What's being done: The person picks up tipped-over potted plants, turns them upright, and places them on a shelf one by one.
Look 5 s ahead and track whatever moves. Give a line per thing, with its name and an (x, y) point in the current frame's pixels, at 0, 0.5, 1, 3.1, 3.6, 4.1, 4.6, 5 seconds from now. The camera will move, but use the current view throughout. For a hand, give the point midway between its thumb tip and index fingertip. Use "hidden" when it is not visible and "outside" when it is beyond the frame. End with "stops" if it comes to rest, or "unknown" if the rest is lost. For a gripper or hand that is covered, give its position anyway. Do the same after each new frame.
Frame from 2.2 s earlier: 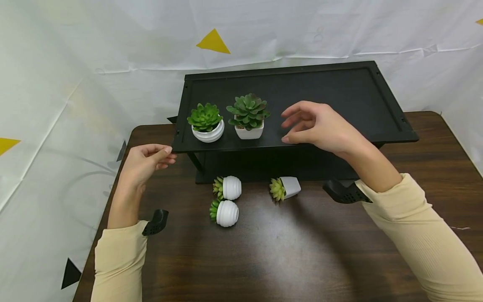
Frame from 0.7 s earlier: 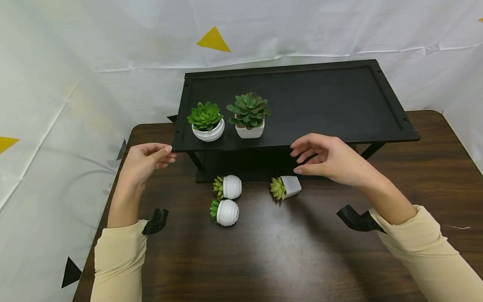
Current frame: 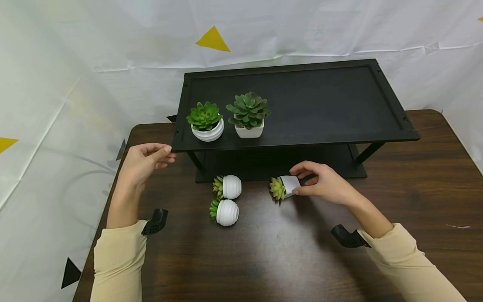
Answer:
yellow-green succulent in square white pot: (285, 187) (285, 187) (285, 187) (285, 187) (287, 188) (290, 189) (295, 189) (301, 190)
right hand: (291, 181) (291, 182) (288, 183) (283, 185) (288, 186) (294, 187) (301, 188) (306, 190)

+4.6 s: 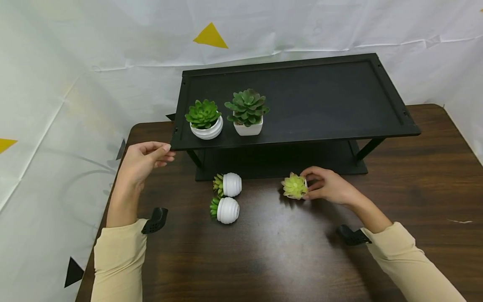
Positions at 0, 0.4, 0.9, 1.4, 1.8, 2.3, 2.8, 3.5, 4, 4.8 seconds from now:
yellow-green succulent in square white pot: (295, 186) (301, 187) (304, 189) (305, 188) (307, 189) (314, 190) (322, 187) (329, 177) (330, 170) (329, 160)
right hand: (301, 185) (306, 187) (307, 189) (307, 188) (310, 189) (316, 190) (324, 187) (331, 179) (332, 172) (333, 161)

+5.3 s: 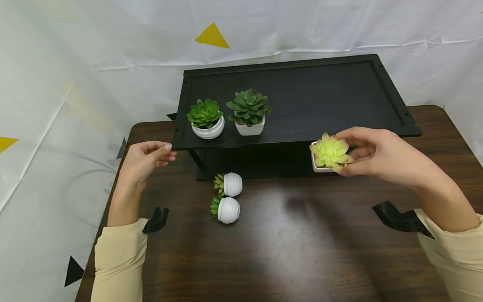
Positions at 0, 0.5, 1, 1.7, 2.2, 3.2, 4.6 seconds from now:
yellow-green succulent in square white pot: (329, 154) (328, 148) (327, 141) (322, 126) (313, 119) (296, 113) (292, 112)
right hand: (333, 155) (332, 149) (331, 143) (327, 128) (319, 122) (300, 115) (298, 113)

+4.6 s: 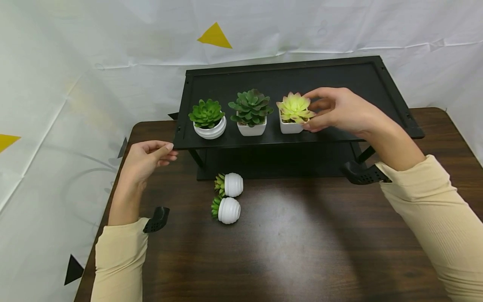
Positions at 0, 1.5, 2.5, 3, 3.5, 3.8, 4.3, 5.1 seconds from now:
right hand: (300, 114) (315, 141) (291, 163) (276, 175) (263, 184) (256, 189) (242, 195) (231, 202)

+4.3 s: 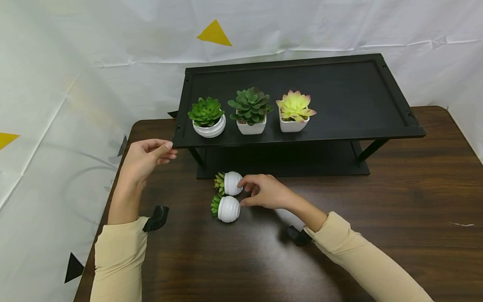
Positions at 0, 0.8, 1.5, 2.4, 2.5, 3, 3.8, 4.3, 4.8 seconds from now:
green succulent in round ribbed white pot: (226, 208) (226, 208) (226, 209) (232, 213) (232, 213) (236, 213) (240, 211) (247, 210) (246, 211)
right hand: (242, 193) (230, 201) (227, 204) (236, 209) (238, 210) (245, 209) (245, 209) (250, 210) (249, 210)

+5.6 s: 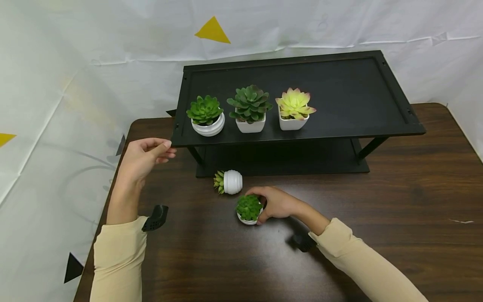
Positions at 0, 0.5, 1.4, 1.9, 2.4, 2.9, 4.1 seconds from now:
green succulent in round ribbed white pot: (250, 209) (257, 203) (280, 187) (293, 179) (309, 164) (325, 151) (347, 122)
right hand: (252, 208) (259, 201) (282, 188) (295, 180) (309, 167) (323, 156) (344, 129)

